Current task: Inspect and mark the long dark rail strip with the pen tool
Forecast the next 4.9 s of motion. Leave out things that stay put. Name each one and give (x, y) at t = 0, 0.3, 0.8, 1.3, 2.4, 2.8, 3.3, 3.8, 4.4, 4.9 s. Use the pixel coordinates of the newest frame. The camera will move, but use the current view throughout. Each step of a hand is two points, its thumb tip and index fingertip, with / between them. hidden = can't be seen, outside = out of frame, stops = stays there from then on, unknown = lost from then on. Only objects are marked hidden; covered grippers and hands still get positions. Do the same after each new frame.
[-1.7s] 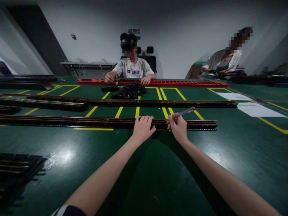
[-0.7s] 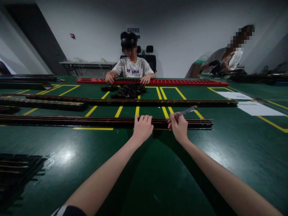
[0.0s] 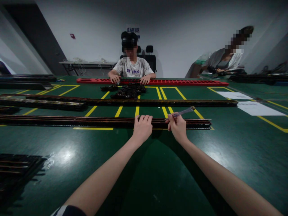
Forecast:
long dark rail strip: (103, 122) (101, 123) (101, 123) (101, 122) (98, 122) (96, 122) (93, 122) stops

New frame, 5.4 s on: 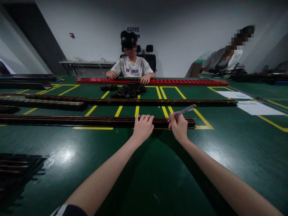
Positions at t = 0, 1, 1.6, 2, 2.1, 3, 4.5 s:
long dark rail strip: (90, 122) (85, 121) (84, 122) (83, 121) (83, 121) (81, 121) (78, 121)

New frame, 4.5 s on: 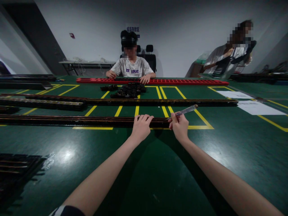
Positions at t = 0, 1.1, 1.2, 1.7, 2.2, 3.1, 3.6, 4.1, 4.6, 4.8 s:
translucent pen tool: (184, 112) (183, 111) (183, 110) (184, 112) (187, 112) (187, 112) (191, 111) (189, 111) stops
left hand: (148, 122)/(153, 118) (154, 123)/(153, 118) (154, 123)/(153, 117) (153, 123)/(154, 118) (153, 123)/(154, 118) (151, 122)/(153, 117) stops
right hand: (171, 112)/(172, 117) (170, 114)/(172, 117) (170, 114)/(172, 117) (170, 115)/(172, 118) (174, 113)/(175, 117) (174, 114)/(175, 117) (178, 112)/(178, 116) stops

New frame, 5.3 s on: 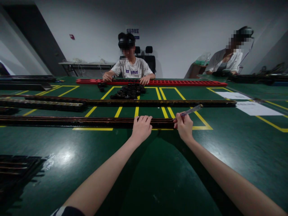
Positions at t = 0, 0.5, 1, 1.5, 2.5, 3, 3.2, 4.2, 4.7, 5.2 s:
long dark rail strip: (74, 122) (73, 122) (73, 122) (72, 122) (72, 122) (81, 122) (81, 122) (92, 122) (101, 122) (107, 123)
translucent pen tool: (189, 112) (192, 112) (194, 113) (189, 122) (165, 128) (167, 128) stops
left hand: (150, 123)/(152, 118) (150, 123)/(152, 118) (150, 122)/(149, 118) (150, 122)/(148, 118) (151, 123)/(150, 120) (151, 122)/(150, 117) (151, 122)/(150, 118) (147, 123)/(148, 117) (145, 122)/(147, 117) (144, 122)/(147, 117)
right hand: (177, 113)/(177, 117) (180, 112)/(180, 116) (184, 111)/(183, 116) (175, 116)/(176, 119) (162, 125)/(163, 124) (170, 125)/(166, 124) (165, 125)/(165, 123) (166, 125)/(165, 124) (169, 125)/(168, 124) (169, 125)/(167, 124)

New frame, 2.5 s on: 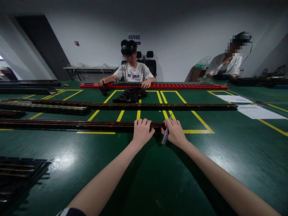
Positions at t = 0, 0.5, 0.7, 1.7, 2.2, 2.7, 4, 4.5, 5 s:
long dark rail strip: (76, 125) (85, 126) (85, 126) (96, 126) (104, 125) (110, 126) (121, 126) (127, 127) (128, 127)
left hand: (152, 127)/(152, 123) (153, 125)/(151, 121) (152, 126)/(151, 121) (148, 126)/(149, 121) (147, 125)/(149, 121) stops
right hand: (163, 128)/(164, 127) (171, 129)/(167, 128) (167, 128)/(166, 127) (168, 128)/(167, 127) (170, 129)/(170, 128) (171, 128)/(169, 127) (169, 129)/(167, 128) (171, 127)/(166, 128) (166, 128)/(166, 128)

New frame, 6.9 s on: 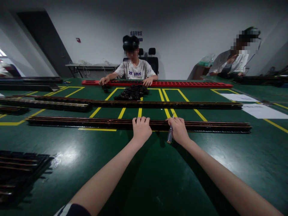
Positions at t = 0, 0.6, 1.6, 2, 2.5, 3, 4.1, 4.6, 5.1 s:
long dark rail strip: (139, 124) (139, 124) (140, 125) (140, 125) (139, 125) (139, 125) (140, 125) (146, 125) (147, 125)
right hand: (173, 126)/(168, 127) (172, 126)/(168, 127) (172, 126)/(168, 127) (172, 127)/(168, 127) (172, 127)/(168, 127) (172, 127)/(168, 127) (168, 126)/(167, 127) (172, 126)/(167, 126) (167, 126)/(165, 124)

